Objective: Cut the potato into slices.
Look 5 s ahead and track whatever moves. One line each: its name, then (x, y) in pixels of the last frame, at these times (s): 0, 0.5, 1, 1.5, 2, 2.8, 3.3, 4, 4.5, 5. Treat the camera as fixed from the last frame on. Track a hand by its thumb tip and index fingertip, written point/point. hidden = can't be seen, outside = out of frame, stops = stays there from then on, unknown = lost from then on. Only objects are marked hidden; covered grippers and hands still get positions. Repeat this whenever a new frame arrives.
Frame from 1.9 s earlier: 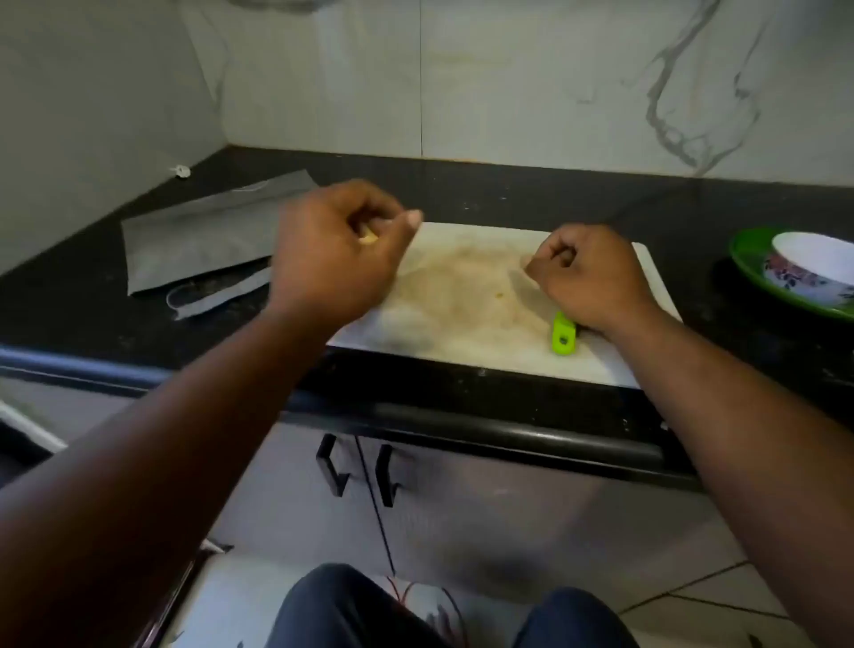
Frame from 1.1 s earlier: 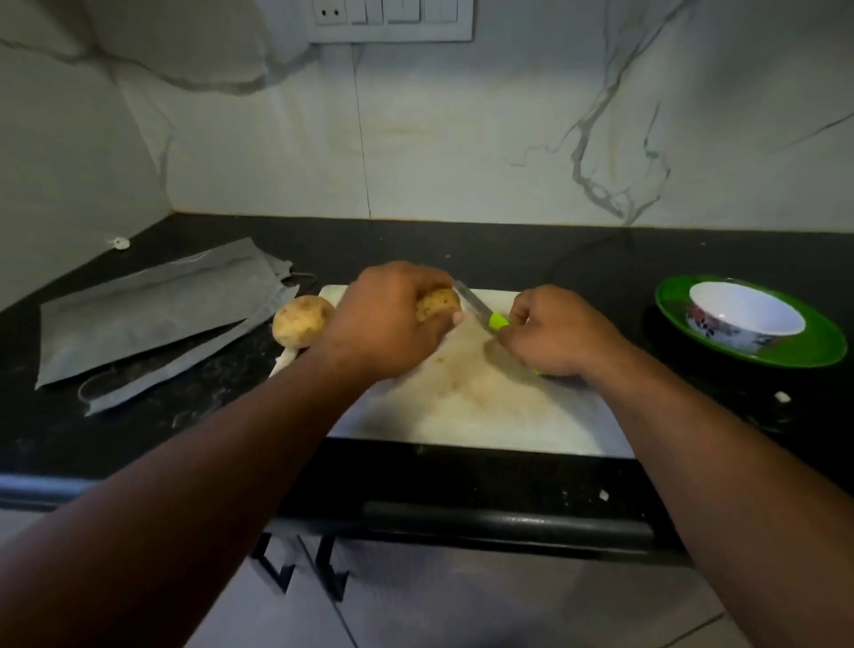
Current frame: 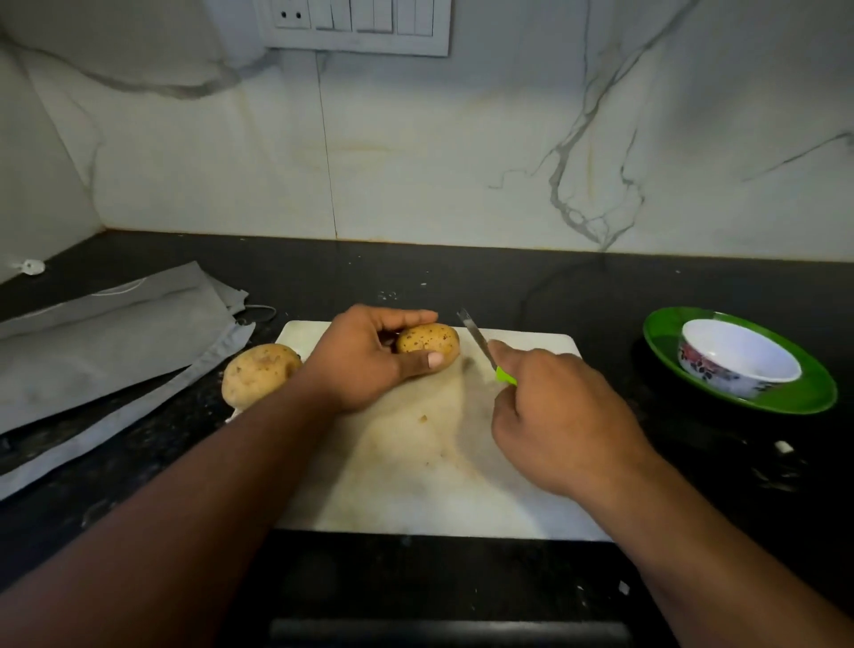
green-handled knife: (496, 367) (472, 355) (468, 354) (465, 369) (483, 362) (449, 333) (463, 392) (475, 346) (458, 343) (462, 351)
right hand: (504, 378)/(481, 323) (478, 393)/(465, 331) (467, 397)/(459, 335) (457, 408)/(454, 375) (486, 408)/(481, 341) (443, 379)/(448, 353) (466, 447)/(457, 408) (472, 386)/(469, 346) (454, 386)/(457, 329) (456, 372)/(451, 333)

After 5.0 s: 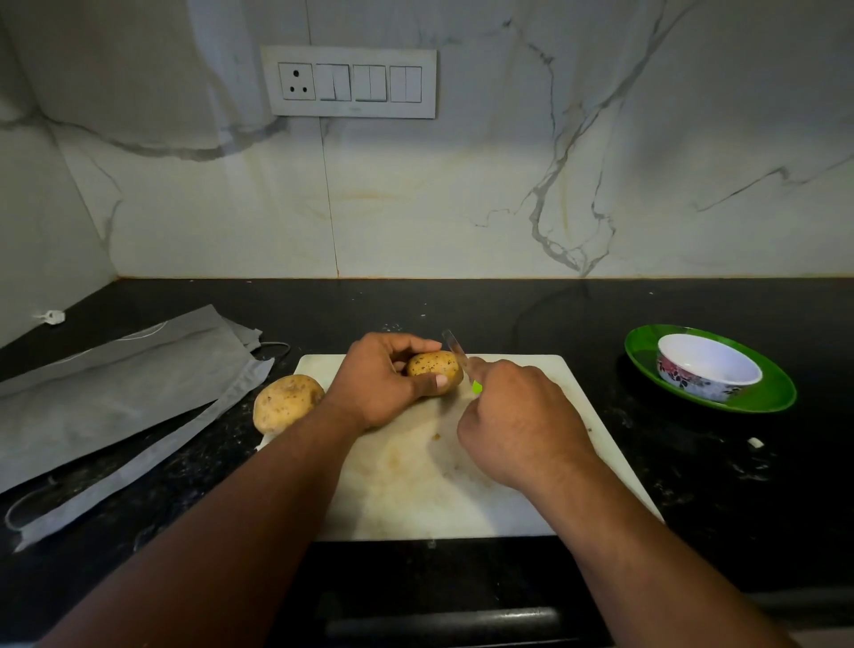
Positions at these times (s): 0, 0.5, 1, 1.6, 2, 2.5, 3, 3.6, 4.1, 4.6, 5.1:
green-handled knife: (468, 371) (469, 372) (476, 392) (481, 366) (462, 368) (458, 384) (463, 379) (469, 372) (448, 358) (452, 381) (456, 406)
right hand: (465, 389)/(457, 356) (466, 386)/(464, 343) (477, 406)/(474, 350) (485, 403)/(481, 346) (460, 405)/(460, 344) (451, 404)/(453, 388) (449, 404)/(451, 393) (470, 421)/(470, 401) (447, 403)/(448, 391) (450, 415)/(442, 399) (462, 453)/(458, 446)

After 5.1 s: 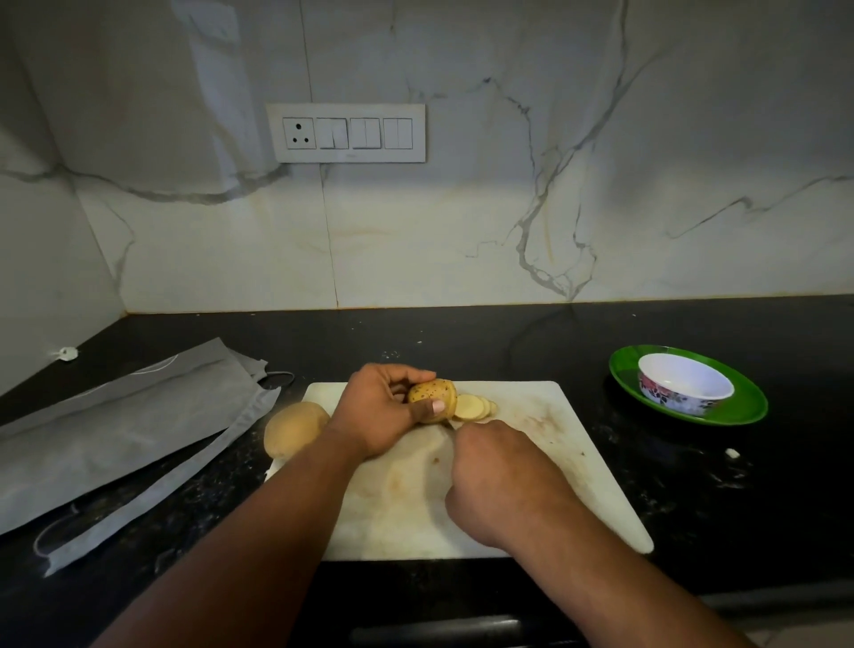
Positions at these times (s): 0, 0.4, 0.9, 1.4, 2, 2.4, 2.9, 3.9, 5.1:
small speckled potato: (432, 398) (426, 400) (422, 403) (422, 403) (420, 401) (423, 402) (426, 406) (420, 404) (417, 415)
green-handled knife: (452, 426) (468, 429) (482, 409) (457, 415) (424, 384) (442, 399) (470, 422) (436, 429) (474, 449)
left hand: (442, 409)/(437, 376) (441, 411)/(429, 377) (437, 415)/(429, 381) (436, 414)/(422, 386) (436, 416)/(423, 391) (426, 419)/(419, 393) (432, 417)/(423, 389) (430, 415)/(419, 392) (407, 411)/(418, 387)
right hand: (459, 470)/(455, 464) (470, 446)/(460, 421) (486, 425)/(474, 375) (456, 430)/(447, 384) (433, 429)/(431, 410) (435, 454)/(428, 425) (478, 461)/(480, 450) (441, 468)/(433, 452) (481, 466)/(475, 459)

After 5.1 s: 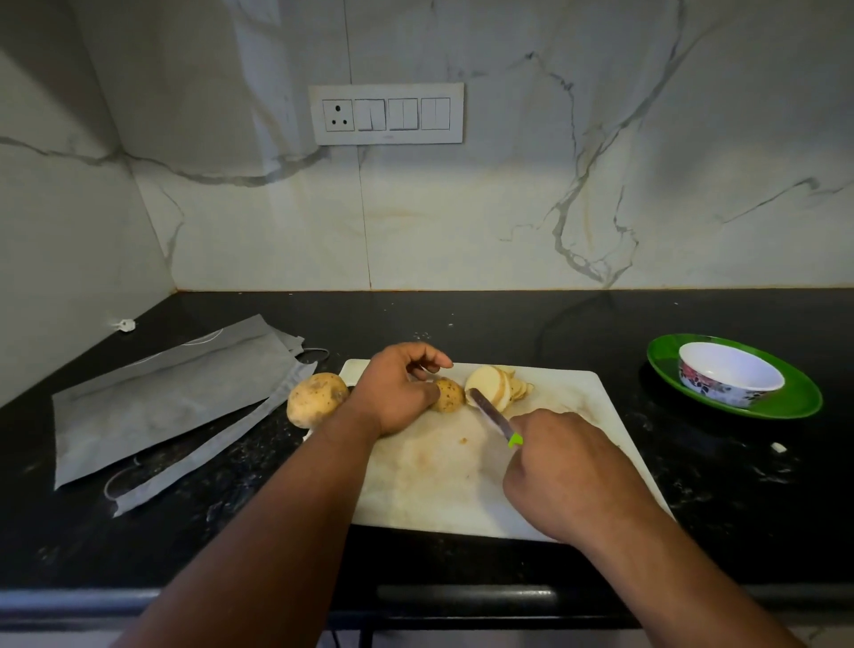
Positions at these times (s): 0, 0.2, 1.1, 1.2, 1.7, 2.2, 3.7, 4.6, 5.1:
small speckled potato: (447, 394) (447, 392) (441, 394) (440, 393) (429, 395) (432, 392) (437, 384) stops
green-handled knife: (504, 428) (504, 425) (492, 403) (484, 405) (480, 403) (483, 403) (462, 395) (452, 383) (481, 408)
left hand: (437, 390)/(450, 367) (462, 395)/(449, 368) (434, 386)/(453, 363) (447, 396)/(456, 367) (438, 399)/(454, 360) (457, 409)/(451, 356) (453, 415)/(433, 372) (444, 416)/(433, 381) (451, 415)/(432, 379)
right hand: (511, 444)/(504, 437) (508, 436)/(503, 429) (489, 421)/(486, 374) (481, 424)/(476, 368) (481, 424)/(477, 370) (482, 419)/(482, 365) (465, 421)/(463, 362) (464, 418)/(455, 397) (488, 452)/(474, 408)

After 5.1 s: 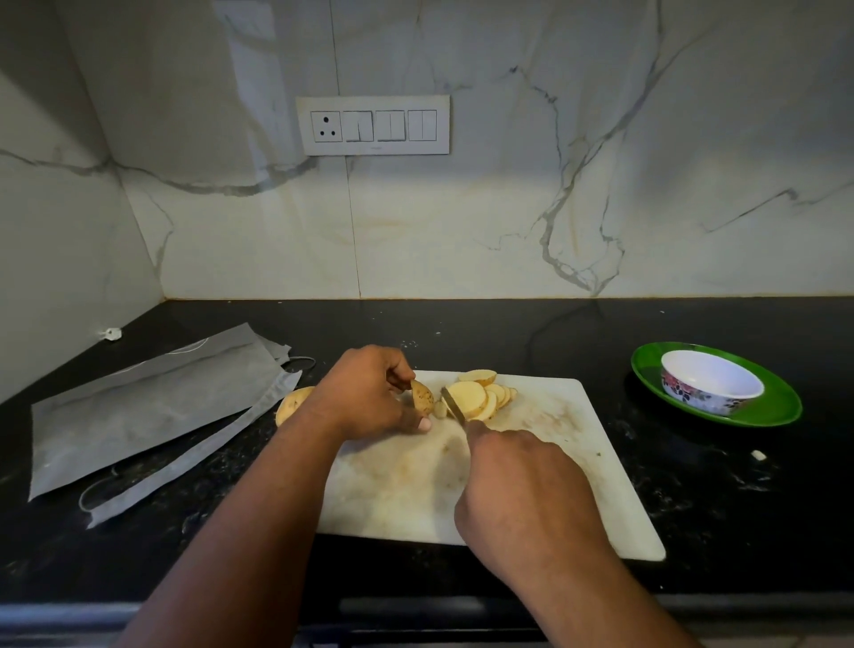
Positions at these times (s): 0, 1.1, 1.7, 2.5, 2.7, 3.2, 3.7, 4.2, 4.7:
green-handled knife: (459, 415) (445, 440) (436, 403) (431, 420) (433, 423) (440, 430) (450, 417) (432, 405) (414, 386)
left hand: (433, 423)/(415, 387) (432, 426)/(412, 393) (430, 422)/(412, 394) (428, 424)/(409, 391) (431, 419)/(417, 391) (426, 429)/(413, 389) (426, 435)/(407, 397) (427, 429)/(408, 405) (415, 417)/(404, 407)
right hand: (465, 460)/(452, 416) (458, 485)/(443, 452) (442, 444)/(433, 404) (444, 458)/(433, 442) (436, 442)/(429, 432) (451, 465)/(444, 449) (450, 443)/(438, 402) (438, 438)/(427, 395) (421, 424)/(417, 411)

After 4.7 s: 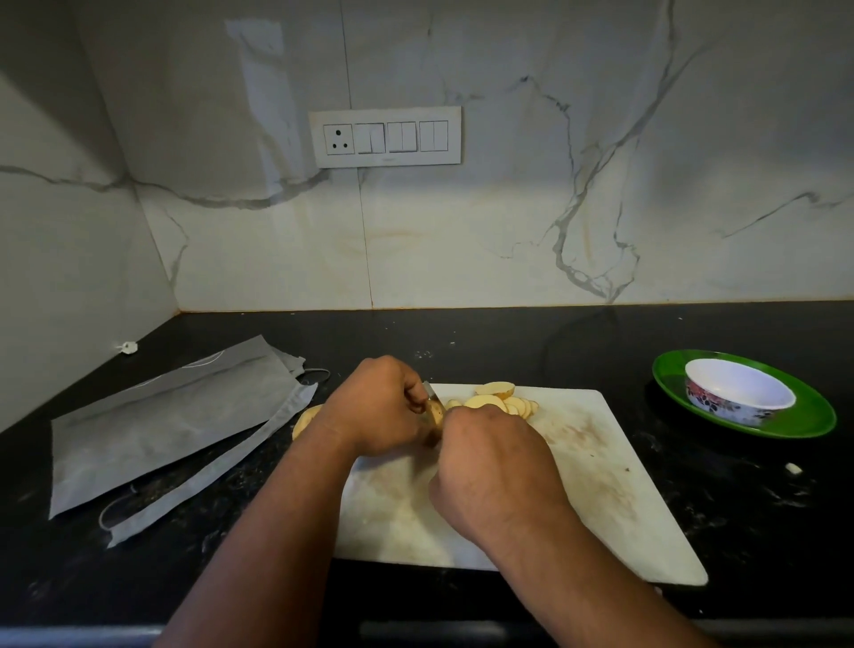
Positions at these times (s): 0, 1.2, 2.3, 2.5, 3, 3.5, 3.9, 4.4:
small speckled potato: (435, 413) (442, 422) (431, 422) (422, 414) (423, 420) (473, 414) (487, 415) (502, 412)
green-handled knife: (435, 399) (455, 440) (482, 439) (481, 440) (483, 439) (421, 445) (487, 452) (559, 390)
left hand: (434, 430)/(423, 420) (446, 439)/(431, 421) (434, 418)/(419, 410) (411, 392)/(418, 386) (428, 420)/(427, 396) (395, 359)/(393, 362) (437, 353)/(424, 344) (542, 466)/(522, 377)
right hand: (443, 439)/(439, 426) (472, 475)/(461, 470) (481, 445)/(485, 398) (479, 450)/(483, 402) (480, 448)/(485, 397) (438, 502)/(429, 458) (491, 488)/(475, 436) (570, 413)/(558, 384)

